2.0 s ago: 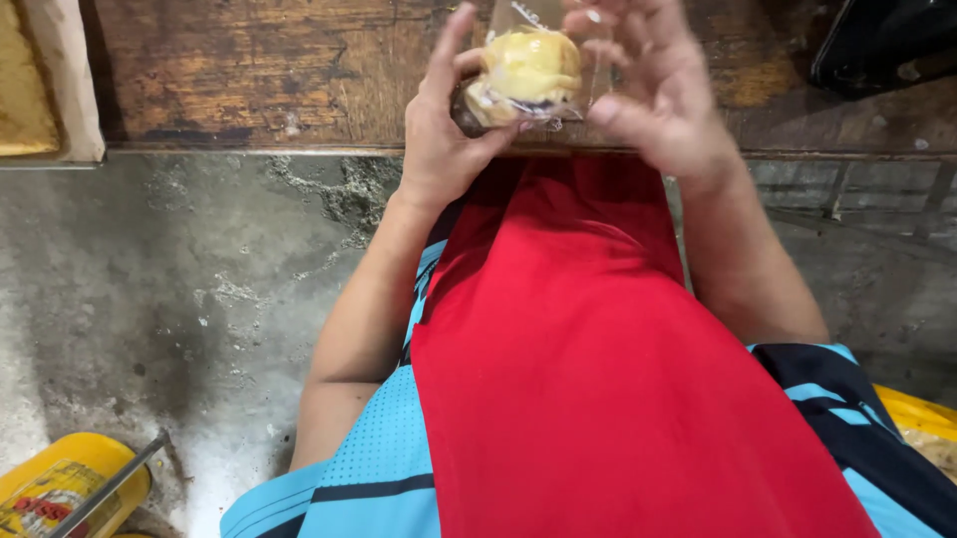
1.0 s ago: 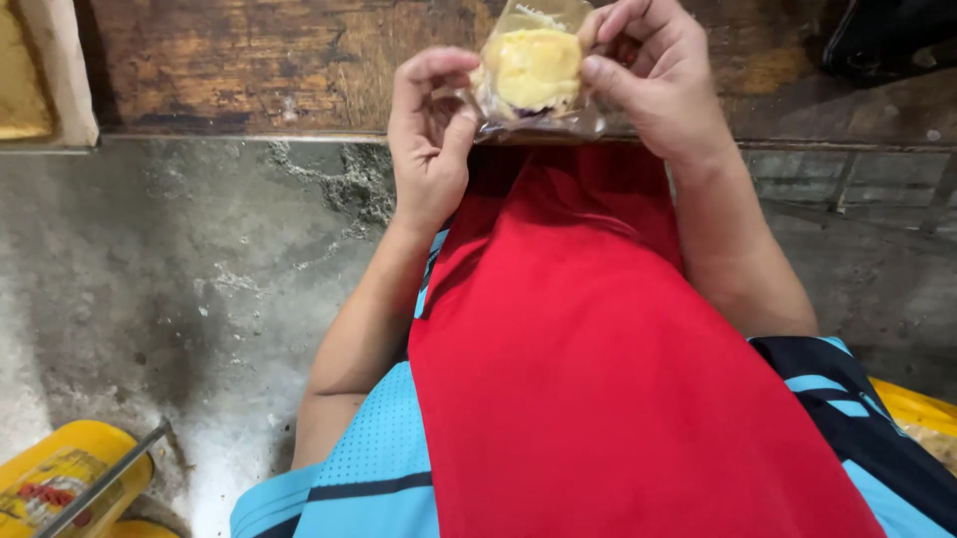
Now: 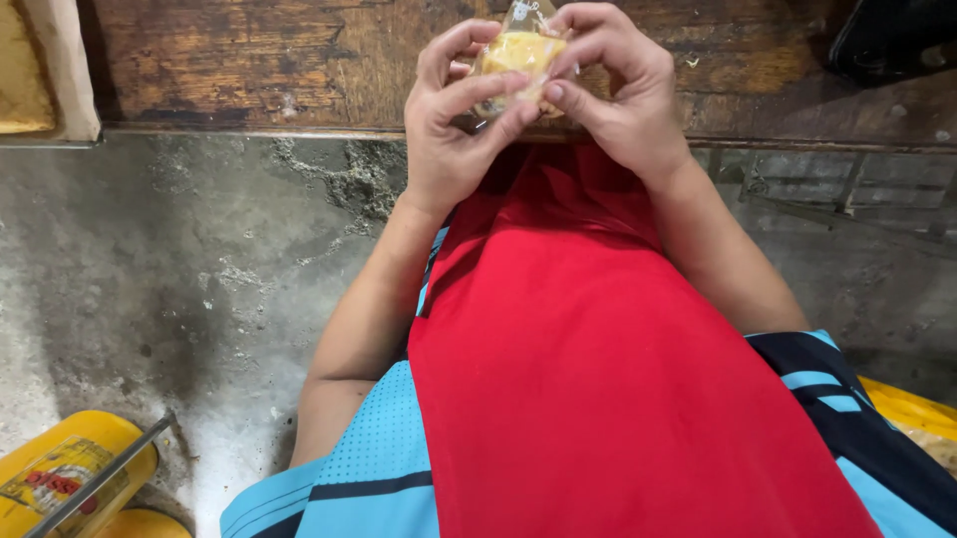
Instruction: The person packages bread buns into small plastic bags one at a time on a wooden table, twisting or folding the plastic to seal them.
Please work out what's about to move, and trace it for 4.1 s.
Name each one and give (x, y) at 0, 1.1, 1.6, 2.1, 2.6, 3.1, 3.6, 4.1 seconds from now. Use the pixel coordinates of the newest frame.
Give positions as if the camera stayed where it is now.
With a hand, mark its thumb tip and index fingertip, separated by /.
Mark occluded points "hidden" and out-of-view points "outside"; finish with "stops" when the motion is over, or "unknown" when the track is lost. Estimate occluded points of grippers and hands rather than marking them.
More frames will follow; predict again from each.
bread bun in clear plastic wrap: (522, 67) (530, 90) (556, 86) (540, 80) (550, 72) (540, 76) (532, 79) (549, 61)
left hand: (535, 115)/(522, 76) (515, 139)/(522, 108) (541, 133)/(550, 101) (529, 124)/(532, 92) (547, 127)/(554, 93) (542, 124)/(548, 52) (530, 122)/(502, 10) (539, 118)/outside
right hand: (543, 95)/(557, 65) (594, 72)/(572, 76) outside (935, 120)/(925, 122) (641, 88)/(646, 109) (575, 99)/(595, 78) (541, 114)/(551, 22) (591, 92)/(609, 8)

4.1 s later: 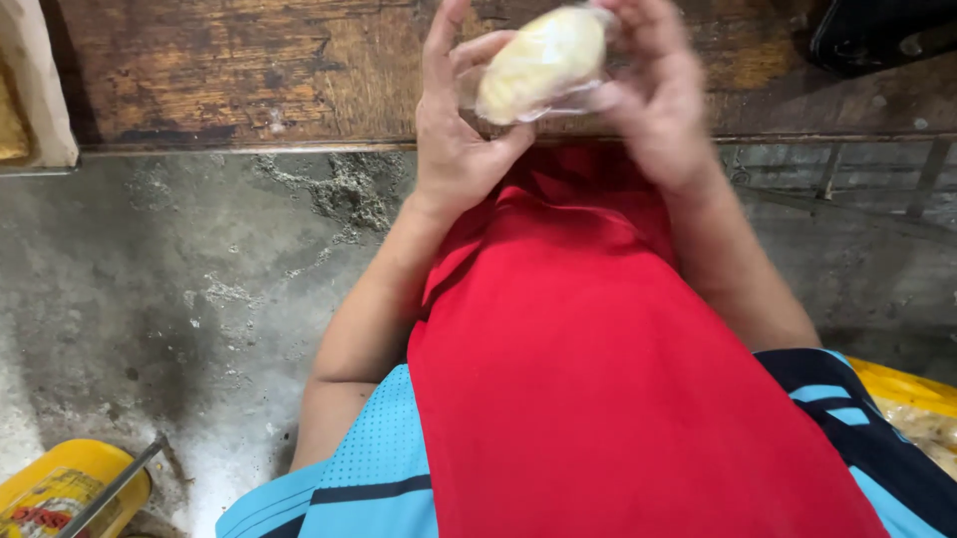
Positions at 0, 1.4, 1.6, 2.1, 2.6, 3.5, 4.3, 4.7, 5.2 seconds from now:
bread bun in clear plastic wrap: (541, 64) (529, 96) (525, 79) (517, 80) (516, 77) (518, 74) (517, 68) (514, 78) (513, 95)
left hand: (534, 121)/(458, 5) (539, 123)/(501, 27) (515, 128)/(469, 43) (478, 102)/(455, 94) (511, 113)/(501, 81) (529, 119)/(507, 67) (523, 99)/(510, 66) (515, 85)/(512, 18) (508, 145)/(533, 70)
right hand: (584, 93)/(599, 9) (531, 154)/(536, 132) (620, 53)/(617, 27) (559, 72)/(579, 58) (553, 83)/(561, 68) (545, 105)/(570, 66) (540, 98)/(548, 84) (539, 79)/(543, 29) (551, 90)/(535, 94)

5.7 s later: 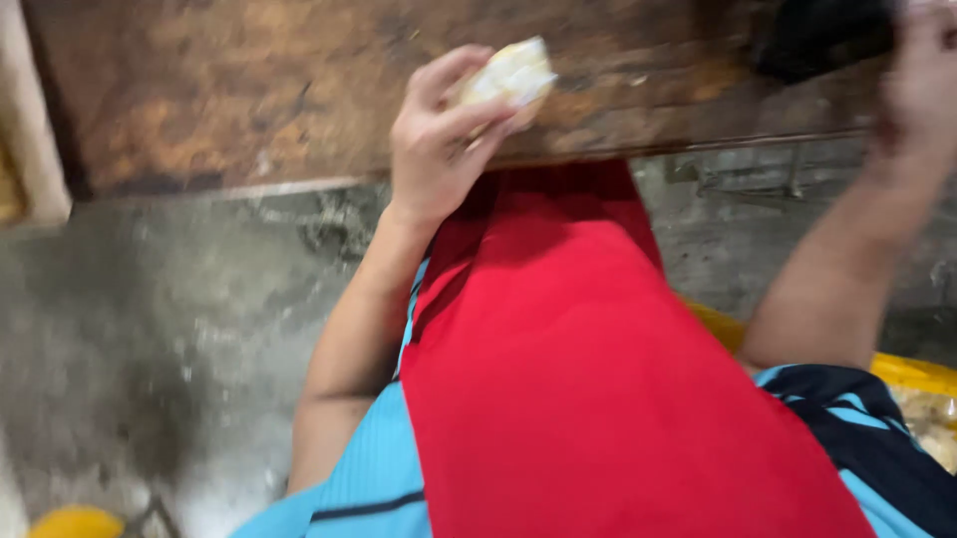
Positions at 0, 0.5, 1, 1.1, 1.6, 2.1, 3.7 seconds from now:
left hand: (505, 123)/(508, 106) (514, 120)/(512, 101) (505, 115)/(501, 96) (506, 118)/(503, 99) (531, 115)/(527, 90) (524, 110)/(522, 71) outside
right hand: (906, 8)/outside (871, 138)/(869, 136) (587, 104)/(587, 118) (554, 88)/(557, 107) (538, 92)/(547, 109) (528, 96)/(566, 43) outside

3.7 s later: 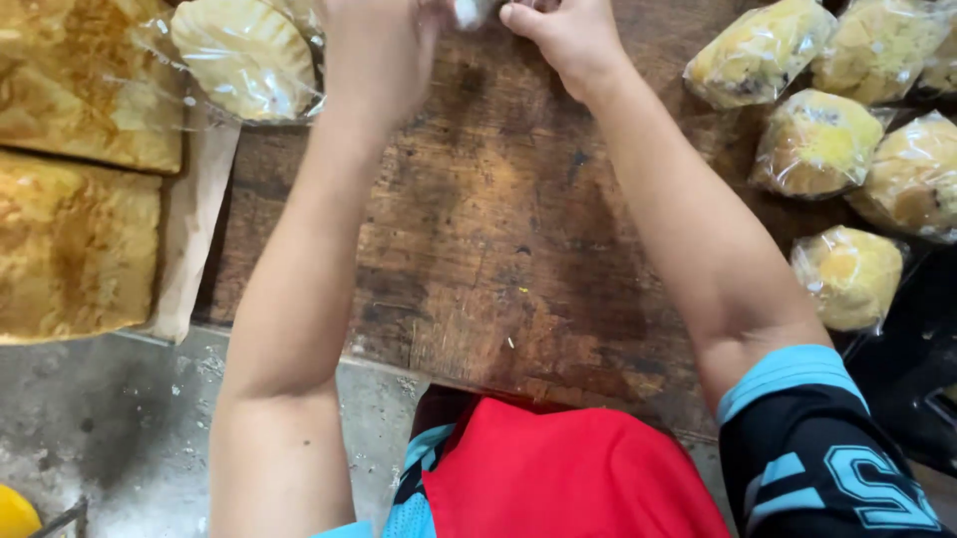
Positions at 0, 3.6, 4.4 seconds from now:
purple-filled bread bun in clear plastic wrap: (473, 10) (618, 288) (658, 278)
left hand: (443, 26)/(451, 20) (602, 320)/(620, 292) (624, 320)/(651, 286)

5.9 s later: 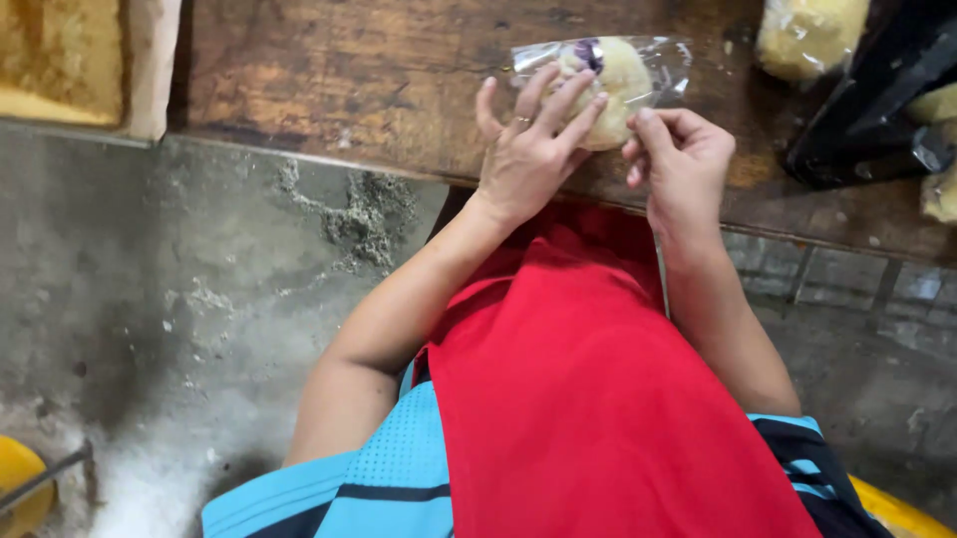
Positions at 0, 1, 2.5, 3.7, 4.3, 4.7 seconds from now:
purple-filled bread bun in clear plastic wrap: (598, 91) (581, 97) (576, 120) stops
left hand: (585, 150)/(604, 98) (584, 144)/(568, 73) (523, 127)/(509, 114) (588, 166)/(580, 112) (577, 116)/(597, 76) (566, 154)/(587, 124)
right hand: (646, 115)/(635, 127) (591, 59)/(599, 25) (636, 103)/(649, 93) (596, 145)/(606, 111) (604, 109)/(603, 90) (628, 115)/(611, 116)

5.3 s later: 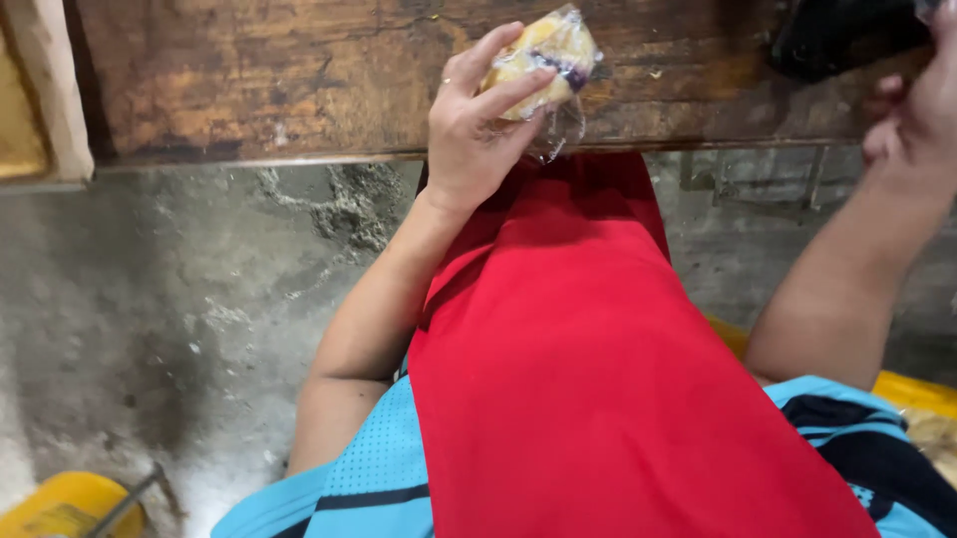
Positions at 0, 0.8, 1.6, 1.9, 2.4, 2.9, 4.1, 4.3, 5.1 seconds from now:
purple-filled bread bun in clear plastic wrap: (544, 66) (557, 68) (562, 72) (556, 63) (579, 51) (555, 86) (544, 78) (541, 77) (539, 87)
left hand: (541, 113)/(545, 76) (553, 112)/(560, 74) (560, 120)/(566, 36) (541, 106)/(546, 24) (574, 145)/(513, 8) (537, 121)/(529, 23) (480, 103)/(471, 100) (496, 96)/(483, 92) (552, 150)/(538, 73)
right hand: (938, 34)/(911, 37) (757, 113)/(753, 114) (595, 76)/(610, 57) (567, 95)/(614, 15) (585, 83)/(579, 35) (606, 70)/(621, 45) (599, 54)/(617, 43) (586, 58)/(602, 52) (587, 130)/(571, 65)

